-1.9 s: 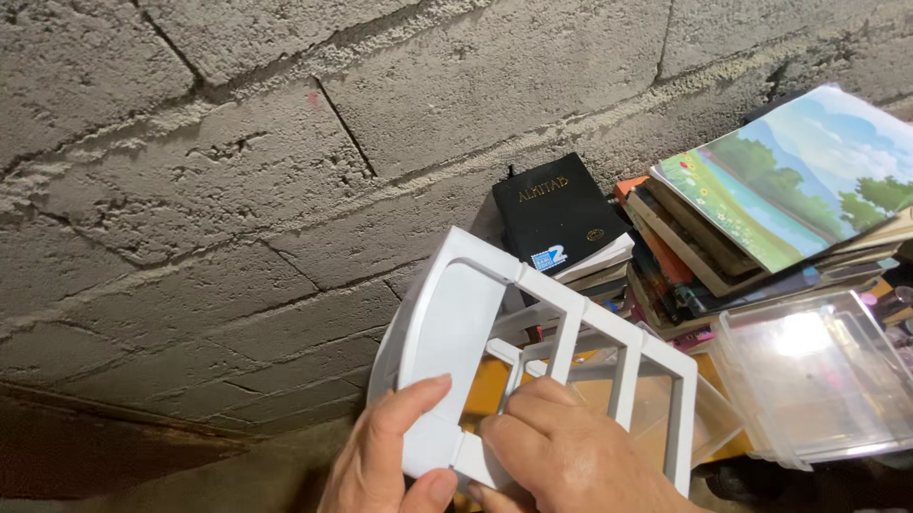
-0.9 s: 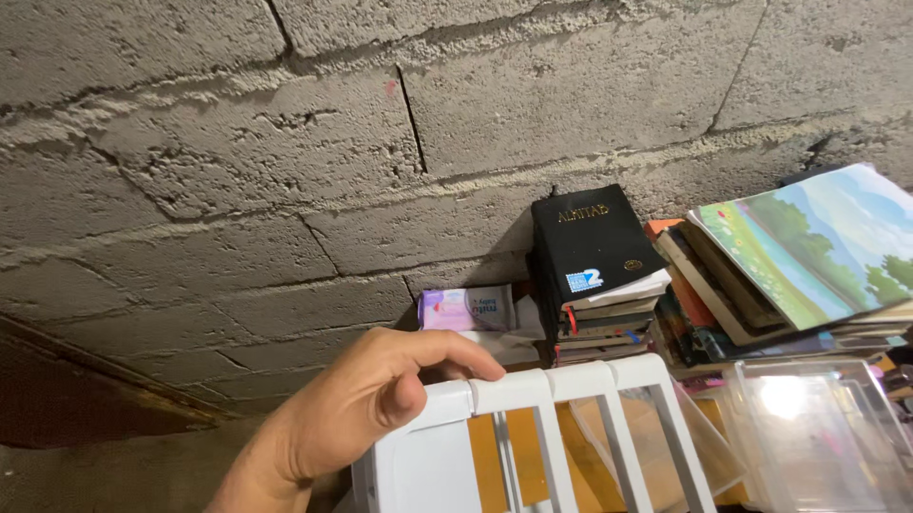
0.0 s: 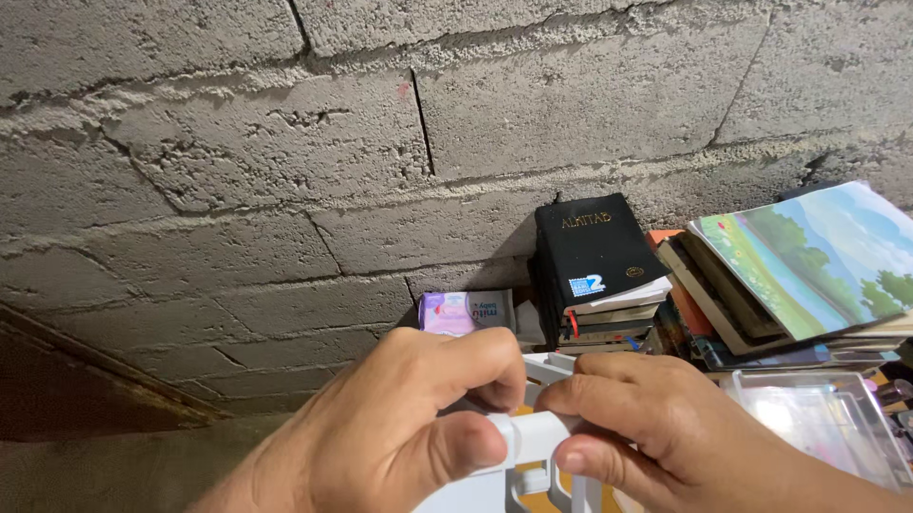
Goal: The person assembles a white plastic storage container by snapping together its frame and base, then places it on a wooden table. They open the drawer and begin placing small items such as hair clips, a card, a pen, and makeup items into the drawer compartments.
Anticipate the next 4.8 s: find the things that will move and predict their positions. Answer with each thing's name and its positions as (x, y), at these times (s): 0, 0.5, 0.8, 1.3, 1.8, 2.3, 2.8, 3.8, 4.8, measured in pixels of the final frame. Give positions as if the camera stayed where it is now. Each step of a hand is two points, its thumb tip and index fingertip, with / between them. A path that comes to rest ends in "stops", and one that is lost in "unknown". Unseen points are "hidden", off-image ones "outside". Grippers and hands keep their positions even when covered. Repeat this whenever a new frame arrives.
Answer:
white plastic drawer organizer frame: (521, 456) (521, 449) (516, 456) (483, 460) (454, 431) (488, 413) (488, 396) stops
clear plastic drawer: (653, 471) (653, 471) (653, 471) (653, 471) (653, 471) (653, 471) (653, 471) outside outside
left hand: (464, 445)/(482, 425) (387, 434)/(481, 432) (394, 433)/(471, 427) (299, 442)/(422, 424) (526, 326)/(503, 352) (601, 315)/(556, 325) (469, 351)/(470, 351) outside outside
right hand: (560, 467)/(561, 429) (615, 443)/(583, 367) (609, 445)/(587, 411) (675, 433)/(650, 363) (546, 474)/(553, 438) (596, 512)/(596, 489) (663, 504)/outside outside outside

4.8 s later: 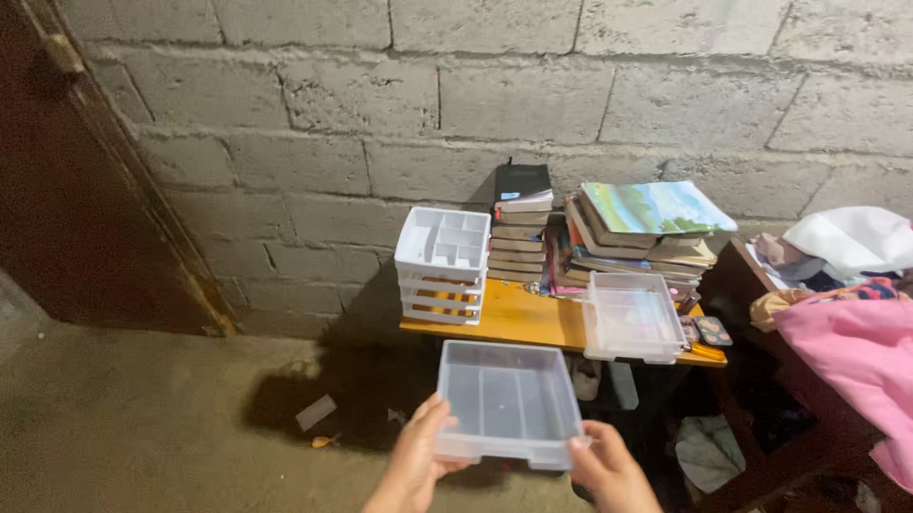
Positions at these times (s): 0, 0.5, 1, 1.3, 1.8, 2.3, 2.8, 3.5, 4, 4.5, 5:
clear plastic drawer: (506, 402) (452, 371) (438, 347) (444, 350) (441, 349) (443, 337) (436, 323) (440, 319) (441, 324) (439, 322) (428, 316)
left hand: (441, 404)/(442, 395) (395, 373)/(408, 369) (383, 357)/(391, 346) (395, 369)/(398, 357) (392, 360)/(395, 353) (389, 335)/(396, 338) (383, 319)/(391, 323) (382, 340)/(391, 277) (391, 342)/(397, 297) (388, 336)/(393, 301) (377, 331)/(389, 294)
right hand: (576, 439)/(576, 431) (505, 411)/(510, 416) (474, 398)/(479, 393) (480, 391)/(486, 385) (477, 388)/(485, 385) (480, 376)/(485, 373) (477, 355)/(481, 351) (487, 352)/(488, 352) (483, 363)/(487, 360) (477, 361)/(478, 355) (466, 349)/(470, 341)

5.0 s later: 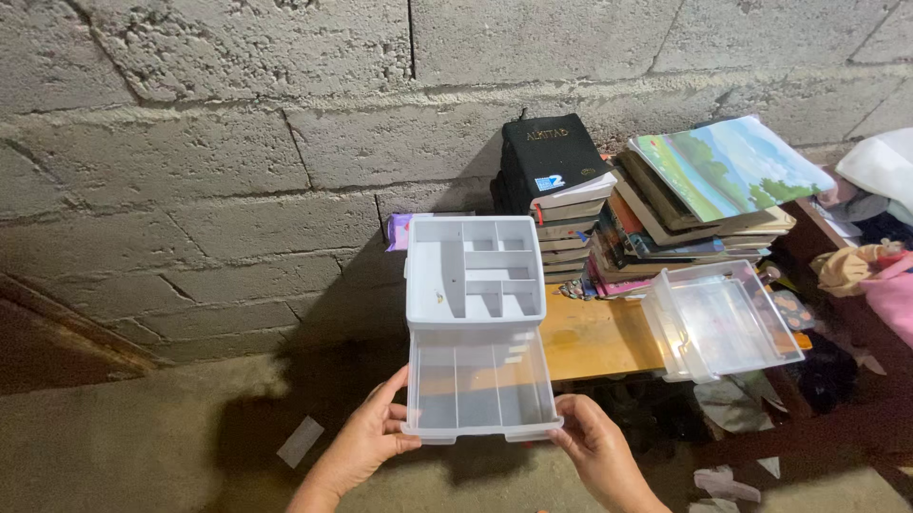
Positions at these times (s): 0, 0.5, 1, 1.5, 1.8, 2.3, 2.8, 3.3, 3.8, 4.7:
clear plastic drawer: (479, 383) (490, 380) (488, 358) (483, 343) (482, 346) (486, 329) stops
clear plastic drawer: (723, 318) (723, 318) (723, 318) (723, 318) (723, 318) (723, 318) (723, 318) (736, 323) (694, 355) (486, 424)
left hand: (419, 446)/(413, 364) (394, 342)/(407, 301) (439, 407)/(413, 306) (426, 342)/(416, 316) (426, 342)/(415, 322) (434, 369)/(398, 331) (487, 376)/(434, 338) (604, 401)/(592, 375) (606, 364)/(580, 342) (420, 416)/(426, 399)
right hand: (551, 431)/(550, 413) (558, 416)/(562, 410) (540, 368)/(553, 341) (535, 331)/(535, 306) (532, 332)/(533, 312) (598, 381)/(610, 361) (717, 398)/(715, 394) (765, 360)/(771, 359) (745, 379)/(733, 358) (549, 417)/(552, 392)

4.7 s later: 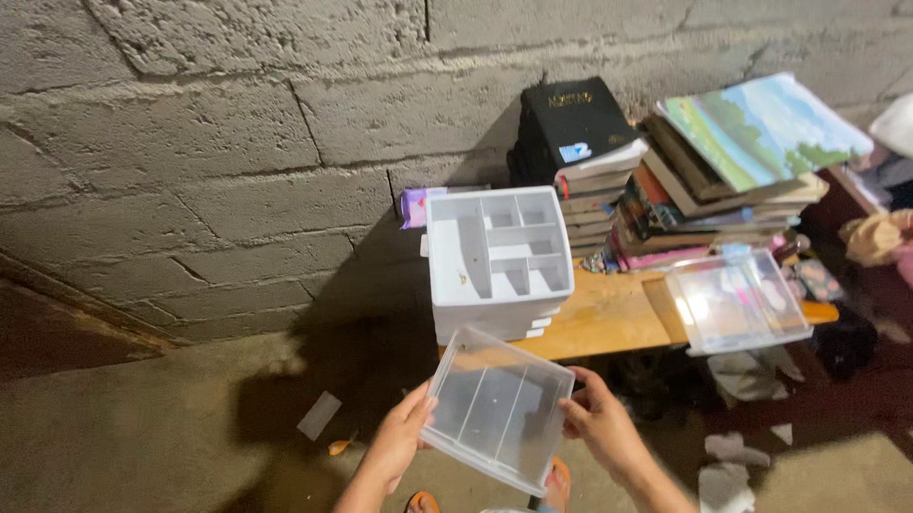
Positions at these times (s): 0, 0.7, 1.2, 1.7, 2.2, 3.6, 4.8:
clear plastic drawer: (498, 409) (507, 378) (508, 373) (506, 368) (505, 370) (499, 369) (495, 341)
left hand: (429, 401)/(435, 382) (439, 399)/(438, 382) (444, 399)/(442, 383) (438, 383)/(436, 368) (436, 378)/(438, 372) (430, 372)/(428, 361) (440, 359)/(420, 313)
right hand: (562, 400)/(564, 374) (560, 351)/(555, 328) (553, 331)/(556, 308) (555, 328)/(555, 307) (557, 412)/(556, 357) (556, 411)/(552, 367) (540, 361)/(546, 299)

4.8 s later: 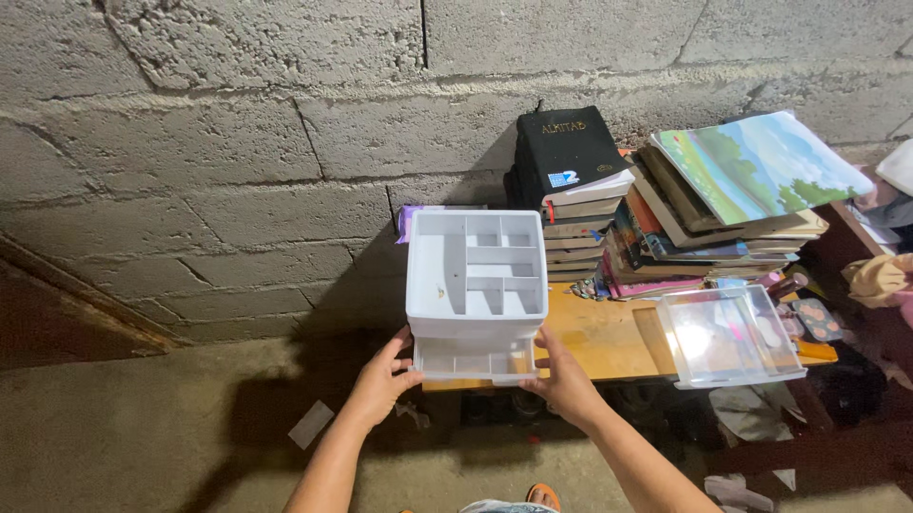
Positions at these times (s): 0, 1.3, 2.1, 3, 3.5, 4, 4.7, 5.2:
clear plastic drawer: (729, 336) (729, 336) (744, 350) outside outside (558, 512) (482, 421) (483, 402)
left hand: (423, 375)/(407, 327) (421, 367)/(407, 341) (456, 413)/(439, 394) outside outside/(458, 504) outside/(449, 476) (431, 412)/(428, 392) (430, 405)/(429, 390)
right hand: (522, 383)/(532, 321) (565, 392)/(568, 391) (706, 384)/(696, 388) outside outside (615, 504)/(595, 490) (552, 448)/(544, 445) (548, 430)/(545, 424)

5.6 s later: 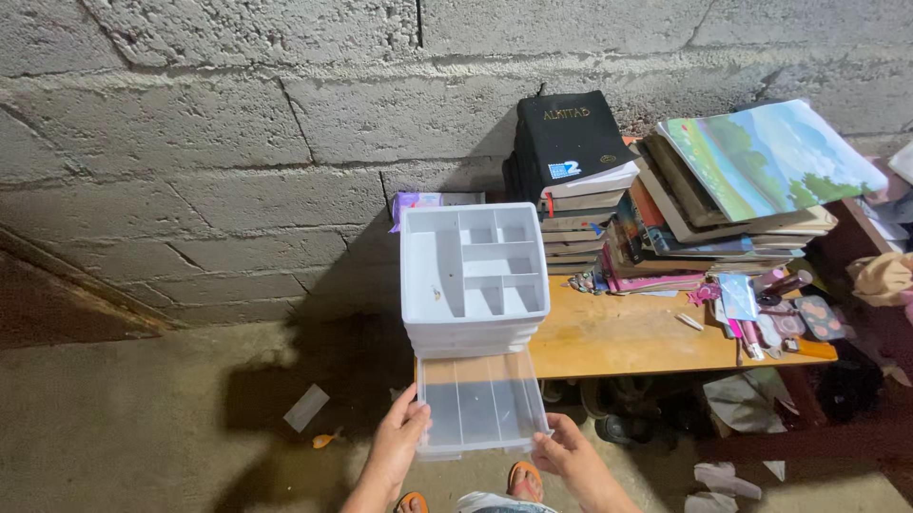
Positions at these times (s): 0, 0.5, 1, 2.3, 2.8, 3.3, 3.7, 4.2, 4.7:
white plastic drawer organizer frame: (474, 276) (474, 276) (474, 276) (471, 273) (471, 265) (456, 267) (460, 265) (471, 274) (469, 279)
clear plastic drawer: (481, 402) (476, 397) (474, 389) (491, 395) (494, 383) (485, 385) (483, 380) (483, 391) (481, 392)
left hand: (424, 410)/(414, 389) (423, 407)/(418, 383) (417, 393)/(413, 373) (436, 357)/(422, 337) (449, 366)/(414, 321) (431, 306)/(406, 281) (420, 310)/(407, 273) stops
right hand: (539, 436)/(536, 424) (534, 433)/(530, 420) (530, 421)/(527, 410) (553, 408)/(546, 409) (547, 403)/(540, 406) (524, 406)/(511, 414) (521, 405)/(510, 413) (520, 421)/(505, 431) (521, 424)/(499, 437)

